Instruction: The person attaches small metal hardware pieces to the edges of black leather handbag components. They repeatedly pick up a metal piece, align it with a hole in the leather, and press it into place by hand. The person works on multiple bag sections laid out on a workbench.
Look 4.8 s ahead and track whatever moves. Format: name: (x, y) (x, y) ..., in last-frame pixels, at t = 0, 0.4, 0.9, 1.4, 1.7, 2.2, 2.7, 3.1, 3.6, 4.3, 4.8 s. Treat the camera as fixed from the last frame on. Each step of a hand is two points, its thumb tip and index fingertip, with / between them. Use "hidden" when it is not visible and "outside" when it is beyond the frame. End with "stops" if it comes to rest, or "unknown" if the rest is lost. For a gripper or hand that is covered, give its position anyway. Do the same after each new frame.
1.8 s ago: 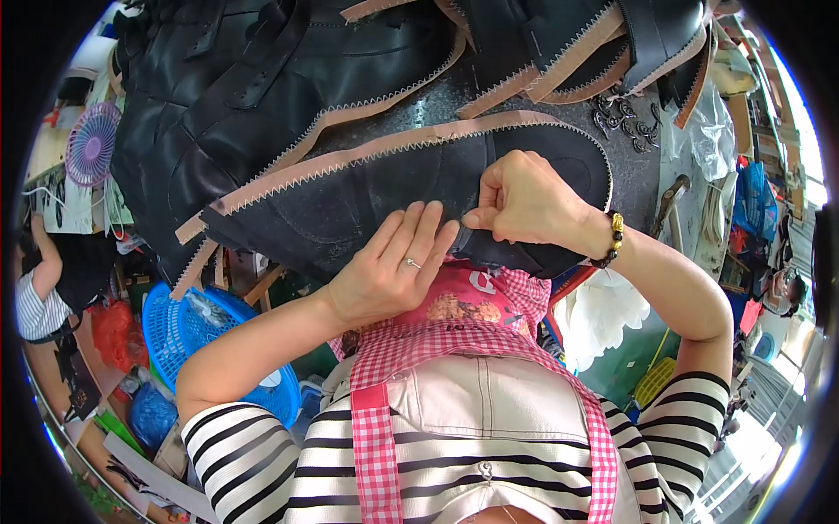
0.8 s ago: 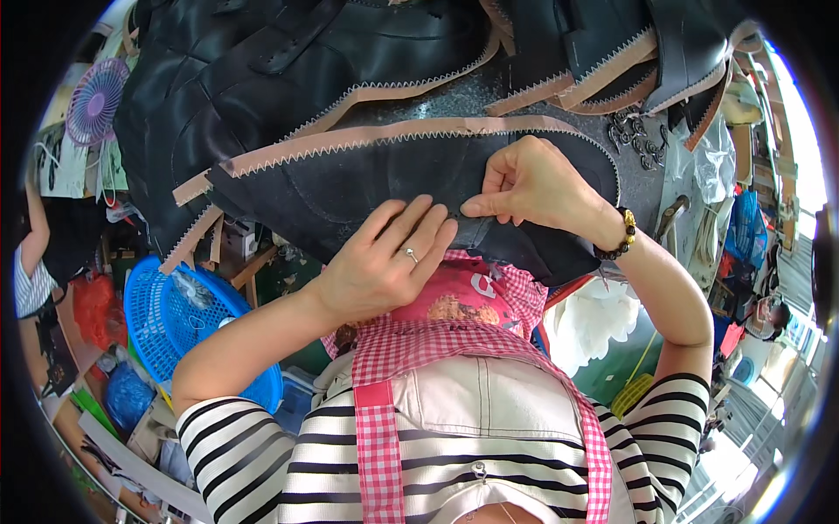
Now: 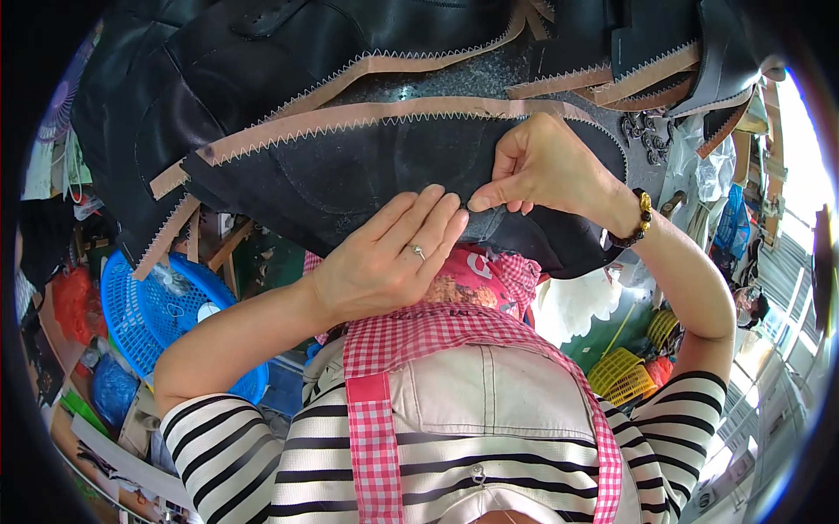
black leather piece with tan trim: (406, 168) (410, 168) (411, 161) (429, 159) (684, 220) outside (702, 12) stops
small metal hardware piece: hidden hidden hidden hidden hidden (591, 118) (575, 200) (578, 265) (561, 296) (558, 268) (564, 309)
left hand: (427, 247)/(455, 215) (428, 247)/(455, 214) (423, 242)/(448, 207) (418, 244)/(445, 207) (747, 196)/(759, 170) unknown
right hand: (476, 202)/(508, 195) (476, 207)/(511, 194) (472, 204)/(507, 193) (469, 202)/(498, 190) (671, 168)/(654, 170) (595, 125)/(600, 128) (579, 223)/(588, 214) (588, 274)/(587, 251) (577, 303)/(584, 291) (560, 289)/(576, 281) (587, 311)/(564, 291)

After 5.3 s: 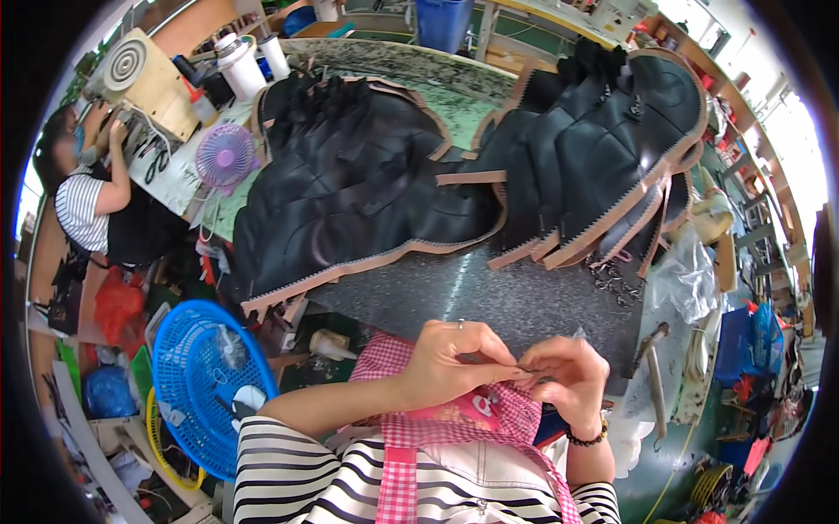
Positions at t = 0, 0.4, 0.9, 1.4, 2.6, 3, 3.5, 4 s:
black leather piece with tan trim: (374, 216) (374, 216) (374, 216) (374, 216) (426, 308) (434, 299) (443, 310) (443, 306)
small metal hardware piece: (524, 376) (497, 364) (489, 361) (507, 337) (425, 345) (429, 343) (440, 354) (442, 353)
left hand: (515, 376)/(511, 363) (486, 369)/(497, 356) (473, 372)/(493, 347) (451, 274)/(447, 248) (422, 357)/(405, 345) (419, 349)/(412, 342) (422, 369)/(408, 363) (433, 365)/(424, 359)
right hand: (526, 373)/(530, 364) (502, 359)/(497, 360) (501, 360)/(495, 357) (509, 342)/(512, 333) (438, 346)/(437, 342) (442, 342)/(445, 337) (451, 351)/(455, 346) (451, 350)/(455, 339)

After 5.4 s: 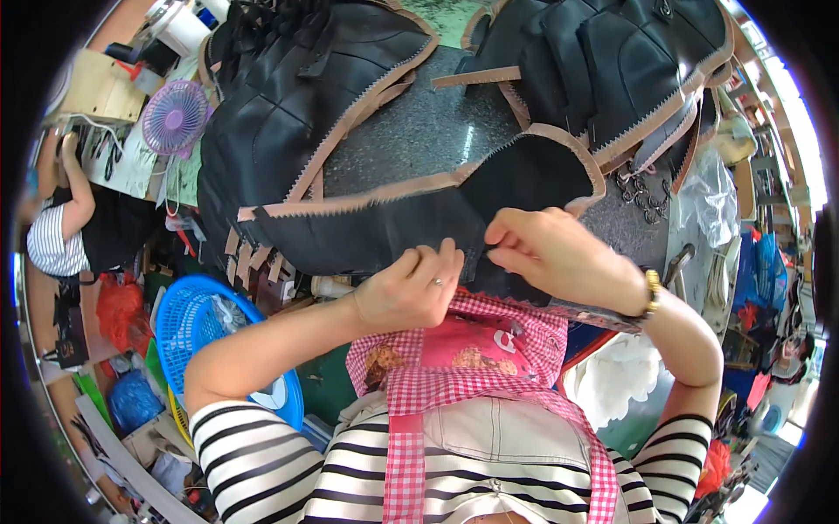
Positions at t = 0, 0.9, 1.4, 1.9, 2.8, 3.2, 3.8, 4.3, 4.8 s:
black leather piece with tan trim: (433, 229) (428, 232) (422, 233) (408, 237) (407, 241) (405, 247) (402, 246) (414, 236) (406, 235)
left hand: (440, 271)/(453, 250) (434, 284)/(448, 259) (437, 283)/(450, 262) (425, 305)/(433, 277) (431, 301)/(439, 277) (435, 300)/(443, 277) (433, 296)/(440, 274) (429, 306)/(435, 272) (427, 300)/(437, 272)
right hand: (501, 259)/(504, 242) (474, 263)/(485, 260) (468, 261)/(490, 256) (456, 269)/(474, 250) (459, 267)/(480, 252) (460, 268)/(482, 255) (447, 265)/(476, 251) (474, 253)/(477, 242) (448, 266)/(467, 252)

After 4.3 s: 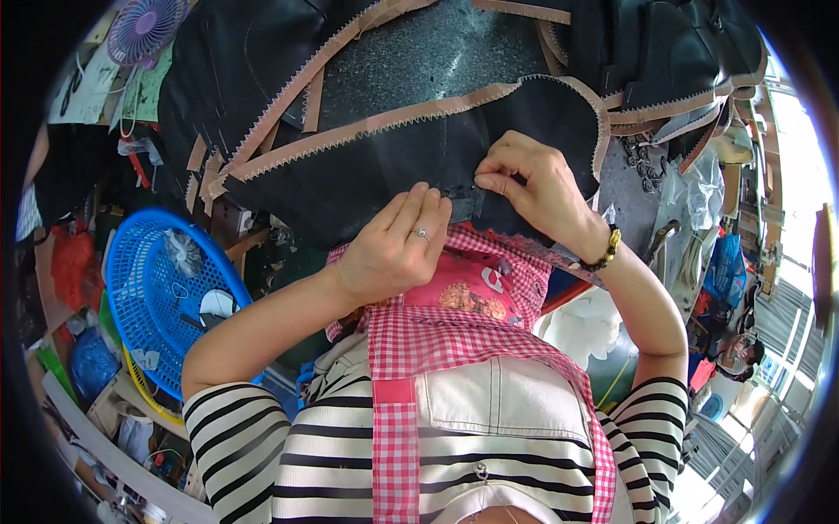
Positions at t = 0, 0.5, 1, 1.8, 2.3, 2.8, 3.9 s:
black leather piece with tan trim: (417, 157) (406, 156) (406, 164) (717, 27) (685, 47) stops
small metal hardware piece: hidden hidden hidden (627, 174) (625, 203) (601, 270) (545, 276)
right hand: (482, 184)/(486, 173) (450, 195)/(472, 182) (457, 195)/(475, 183) (626, 185)/(634, 183) (626, 216)/(627, 205) (623, 279)/(604, 271) (553, 291)/(558, 274)

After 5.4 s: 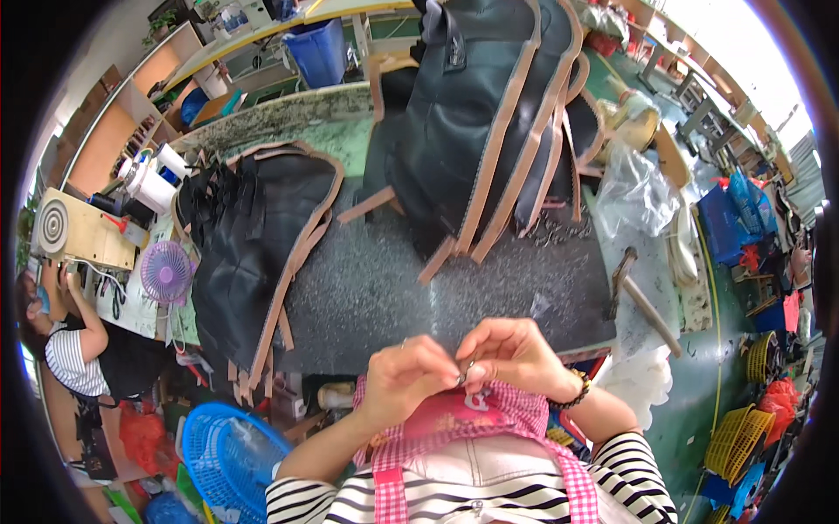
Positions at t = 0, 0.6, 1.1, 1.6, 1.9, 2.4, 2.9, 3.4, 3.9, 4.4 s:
black leather piece with tan trim: (256, 249) (256, 249) (256, 249) (256, 249) (256, 249) (272, 283) (377, 341) (381, 334) (386, 342) (390, 341)
small metal hardware piece: (464, 375) (459, 379) (476, 388) (467, 395) (460, 387) (457, 347) (383, 373) (396, 372) (398, 389) hidden
left hand: (453, 379)/(455, 371) (449, 391)/(451, 373) (468, 405)/(465, 393) (478, 377)/(483, 374) (425, 327)/(412, 304) (301, 270)/(274, 249) (390, 386)/(354, 378) (390, 386)/(360, 390) (399, 399)/(376, 400) (402, 396)/(376, 403)
right hand: (470, 370)/(461, 358) (468, 373)/(471, 367) (488, 400)/(480, 385) (489, 388)/(473, 387) (481, 368)/(474, 372) (456, 348)/(455, 341) (393, 371)/(387, 367) (395, 377)/(401, 360) (405, 387)/(412, 377) (406, 389)/(413, 380)

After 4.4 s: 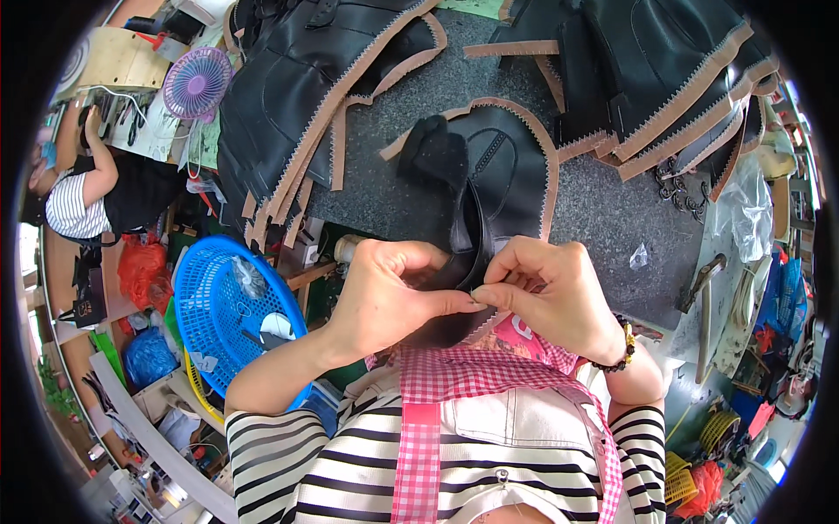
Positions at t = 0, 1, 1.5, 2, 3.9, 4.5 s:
black leather piece with tan trim: (478, 223) (481, 218) (476, 231) (473, 236) (470, 205) (444, 206)
left hand: (472, 301)/(438, 300) (458, 311)/(437, 299) (462, 313)/(427, 317) (465, 326)/(464, 306) (461, 309)/(463, 289) (453, 260)/(470, 236)
right hand: (482, 294)/(494, 285) (478, 297)/(478, 288) (486, 296)/(486, 286) (485, 304)/(485, 292) (522, 284)/(512, 240) (495, 234)/(508, 240)

